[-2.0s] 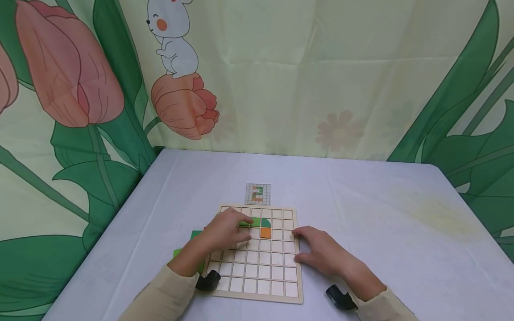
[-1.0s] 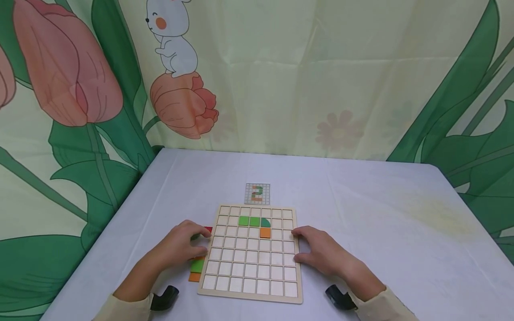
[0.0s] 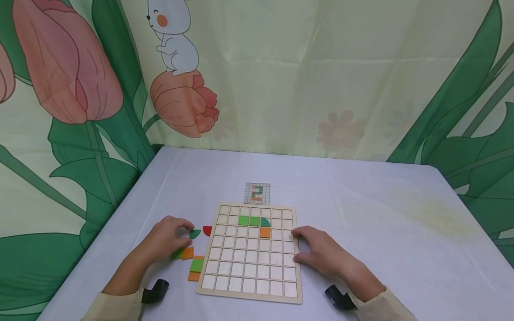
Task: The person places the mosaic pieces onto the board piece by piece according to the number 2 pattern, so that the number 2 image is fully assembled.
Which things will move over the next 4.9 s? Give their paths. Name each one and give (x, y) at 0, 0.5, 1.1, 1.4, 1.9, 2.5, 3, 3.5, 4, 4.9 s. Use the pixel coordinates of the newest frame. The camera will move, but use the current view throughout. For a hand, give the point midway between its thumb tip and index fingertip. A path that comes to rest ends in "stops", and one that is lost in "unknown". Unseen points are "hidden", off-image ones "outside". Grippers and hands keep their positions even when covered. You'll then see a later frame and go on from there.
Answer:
dark green quarter-circle tile: (194, 234) (194, 233) (197, 234) (199, 233) (212, 232) (236, 234) (251, 240) (259, 244) (263, 244) (265, 244)
left hand: (195, 238) (194, 238) (196, 237) (199, 237) (212, 235) (235, 238) (251, 242) (260, 246) (263, 246) (266, 246)

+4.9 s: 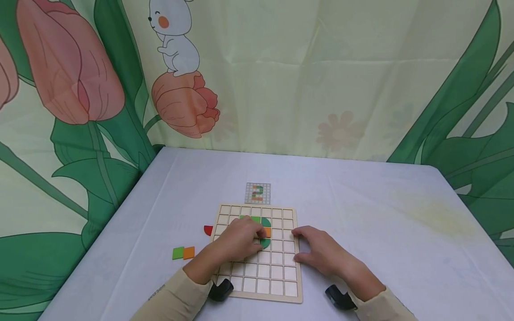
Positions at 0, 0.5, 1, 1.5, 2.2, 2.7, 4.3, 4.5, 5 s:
orange square tile: (189, 252) (189, 252) (189, 252) (189, 252) (189, 252) (189, 252) (197, 241) (197, 241) (199, 237)
left hand: (266, 246) (261, 241) (248, 235) (226, 227) (203, 232) (194, 240) (198, 244) (199, 243) (199, 239)

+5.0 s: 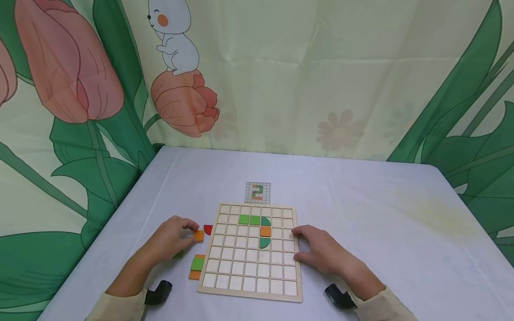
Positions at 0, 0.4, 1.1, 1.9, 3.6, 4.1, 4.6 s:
orange square tile: (198, 236) (208, 231) (226, 232) (244, 236) (254, 242) stops
left hand: (199, 238) (209, 233) (227, 233) (246, 237) (255, 242) stops

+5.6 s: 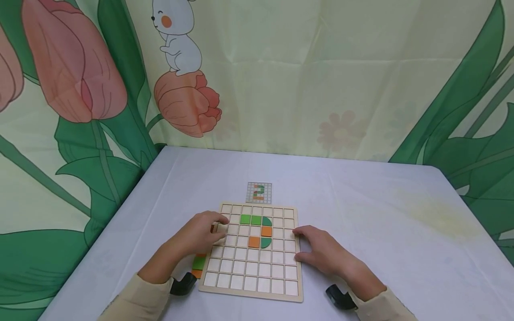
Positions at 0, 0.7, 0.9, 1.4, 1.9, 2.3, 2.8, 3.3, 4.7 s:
red quarter-circle tile: (212, 228) (212, 228) (212, 228) (209, 228) (210, 227) (210, 227) (210, 227) (216, 227) (239, 237)
left hand: (229, 231) (212, 229) (212, 228) (212, 230) (216, 229) (212, 229) (213, 229) (219, 230) (244, 242)

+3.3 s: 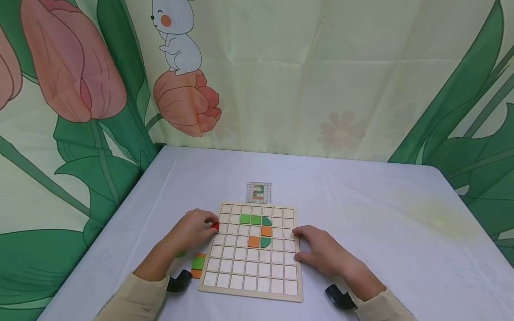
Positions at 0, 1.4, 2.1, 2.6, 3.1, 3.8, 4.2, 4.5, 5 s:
red quarter-circle tile: (215, 226) (239, 237) (242, 239) stops
left hand: (219, 230) (244, 242) (248, 243) (247, 245) (246, 242) (227, 233) (207, 237) (199, 242) (185, 249)

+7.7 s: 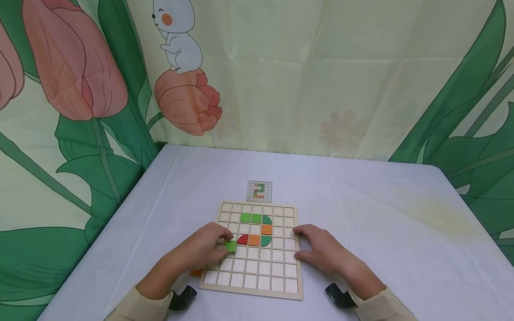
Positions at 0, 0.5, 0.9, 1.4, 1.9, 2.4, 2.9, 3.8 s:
light green square tile: (230, 246) (236, 250) (240, 250) stops
left hand: (232, 248) (237, 251) (241, 252) (241, 250) (239, 248) (234, 247) (220, 249) (206, 258)

